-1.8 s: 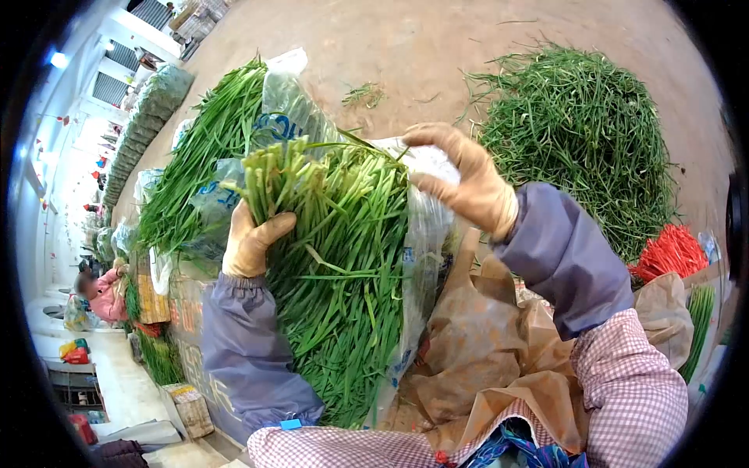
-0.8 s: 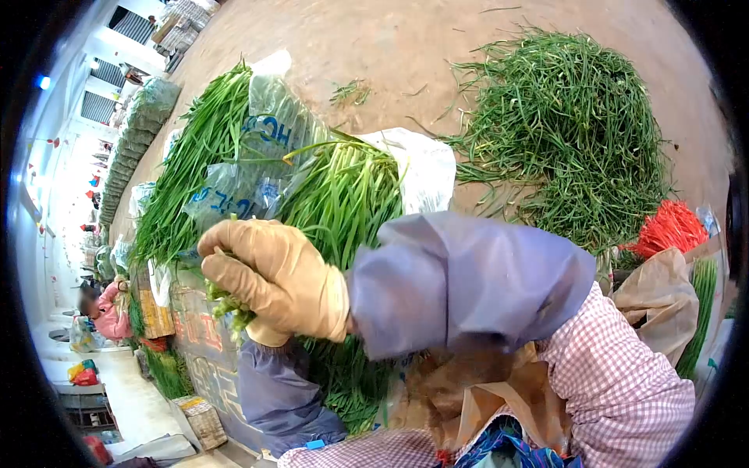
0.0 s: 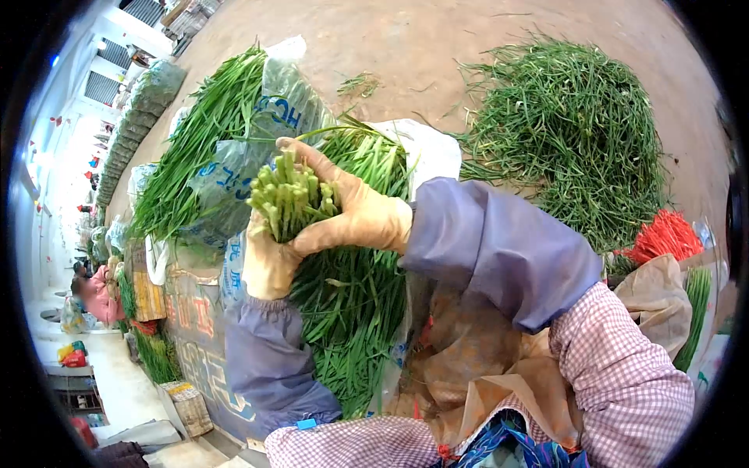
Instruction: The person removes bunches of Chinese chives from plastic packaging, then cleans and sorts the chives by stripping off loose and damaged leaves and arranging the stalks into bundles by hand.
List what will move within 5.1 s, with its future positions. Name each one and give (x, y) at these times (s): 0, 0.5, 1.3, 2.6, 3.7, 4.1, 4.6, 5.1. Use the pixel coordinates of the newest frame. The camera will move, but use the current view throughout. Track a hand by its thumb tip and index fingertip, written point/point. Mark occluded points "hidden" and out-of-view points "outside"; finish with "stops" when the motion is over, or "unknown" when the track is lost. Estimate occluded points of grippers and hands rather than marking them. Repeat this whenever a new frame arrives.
bunch of Chinese chives: (293, 208) (276, 241) (292, 218) (573, 360) (577, 344) (603, 344) (611, 315) (534, 320)
left hand: (305, 222)/(290, 186) (324, 259)/(295, 223) (405, 191)/(390, 172) (488, 435)/(498, 404) (550, 406)/(563, 343) (631, 342)/(622, 310) (617, 346)/(597, 318) (571, 281)/(560, 300)
right hand: (302, 257)/(281, 143) (265, 266)/(247, 239) (248, 244)/(238, 210) (633, 272)/(627, 263) (654, 246)/(644, 237) (658, 241)/(647, 234) (638, 275)/(613, 261) (549, 263)/(527, 279)

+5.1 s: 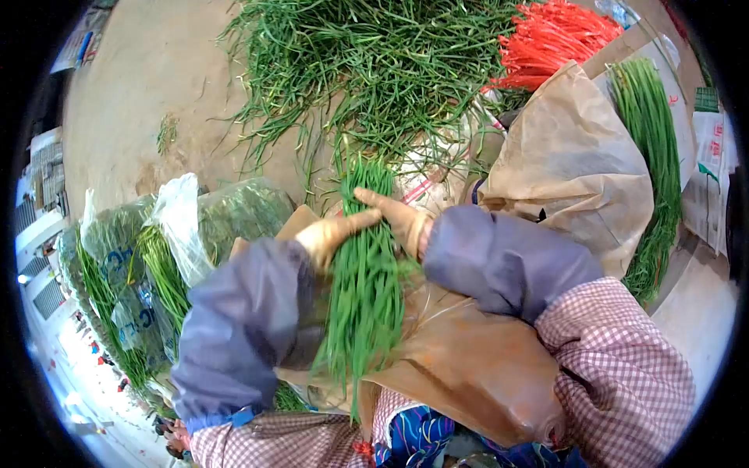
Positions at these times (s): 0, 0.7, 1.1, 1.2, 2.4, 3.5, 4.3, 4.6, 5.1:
bunch of Chinese chives: (365, 275) (335, 187) (284, 300) (269, 309) (299, 331) (319, 314) (334, 310) (336, 304) (328, 330)
left hand: (376, 211)/(387, 233) (371, 242)/(335, 191) (342, 371)/(315, 335) (323, 383)/(304, 351) (335, 398)/(324, 366) (337, 396)/(329, 362) stops
right hand: (355, 194)/(346, 224) (312, 172)/(327, 138) (349, 259)/(276, 244) (346, 165)/(283, 191) (269, 270)/(260, 235) (289, 135)/(294, 111) (356, 76)/(357, 97) (336, 240)/(352, 248) (331, 241)/(338, 232)

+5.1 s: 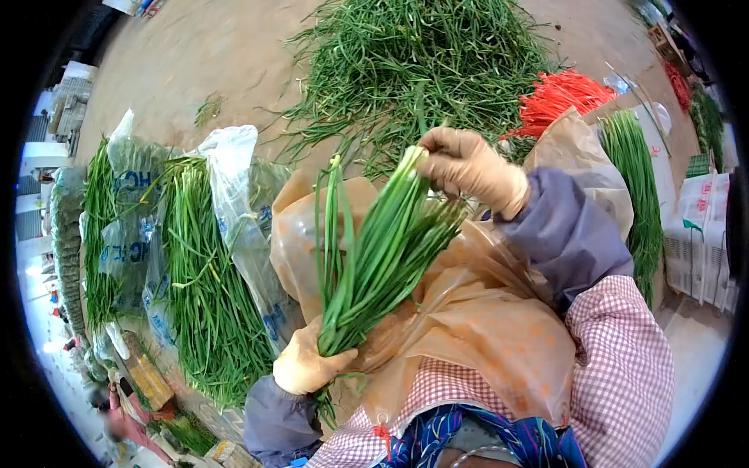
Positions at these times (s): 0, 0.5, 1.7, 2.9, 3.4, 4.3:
bunch of Chinese chives: (374, 260) (374, 268) (372, 273) (341, 269) (333, 267) (329, 265)
left hand: (355, 352)/(346, 317) (353, 355)/(343, 316) (354, 368)/(351, 334) (352, 363)/(360, 346) (334, 364)/(351, 348) (340, 365)/(355, 347)
right hand: (417, 159)/(415, 164) (386, 187)/(339, 170) (441, 92)/(445, 77) (410, 208)/(421, 173) (488, 99)/(490, 93) (470, 156)/(469, 145)

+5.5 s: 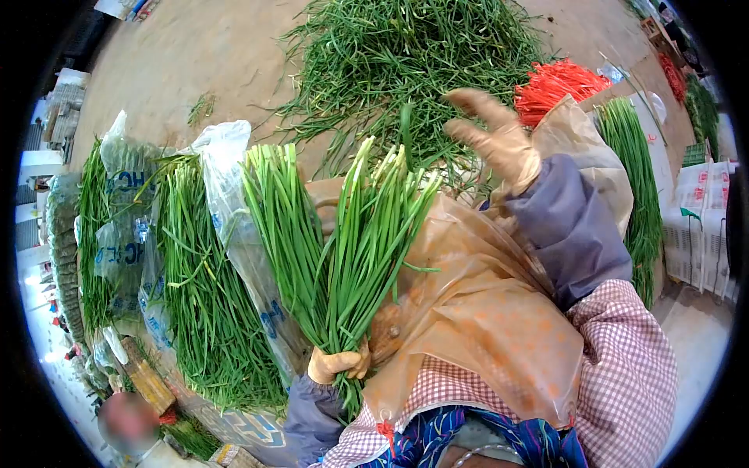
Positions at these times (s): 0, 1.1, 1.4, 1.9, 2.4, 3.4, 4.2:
bunch of Chinese chives: (337, 263) (346, 267) (348, 260) (352, 262) (352, 263) (357, 267) (353, 275)
left hand: (353, 358)/(366, 334) (367, 356)/(363, 327) (373, 354)/(364, 319) (373, 357)/(359, 313) (371, 357)/(364, 319) (370, 363)/(367, 321) (372, 361)/(371, 334)
right hand: (449, 125)/(450, 101) (436, 202)/(425, 184) (407, 213)/(406, 169) (401, 226)/(380, 210) (432, 143)/(433, 143) (449, 126)/(448, 94) (391, 214)/(400, 219)

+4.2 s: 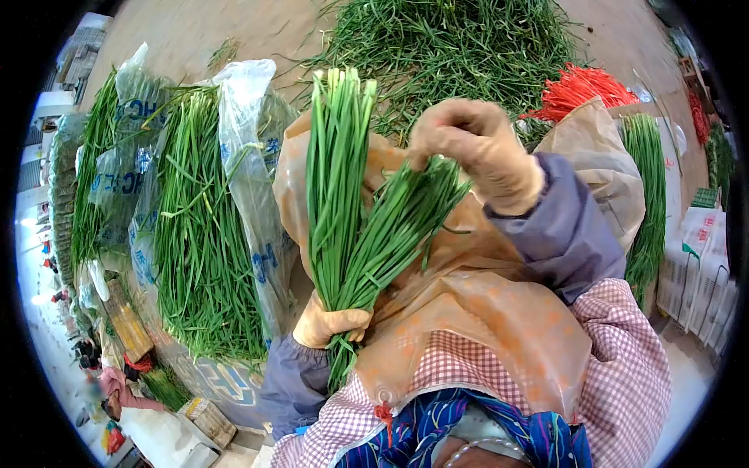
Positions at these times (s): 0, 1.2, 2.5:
right hand: (421, 151)/(428, 159) (446, 171)/(448, 138) (474, 91)/(474, 89)

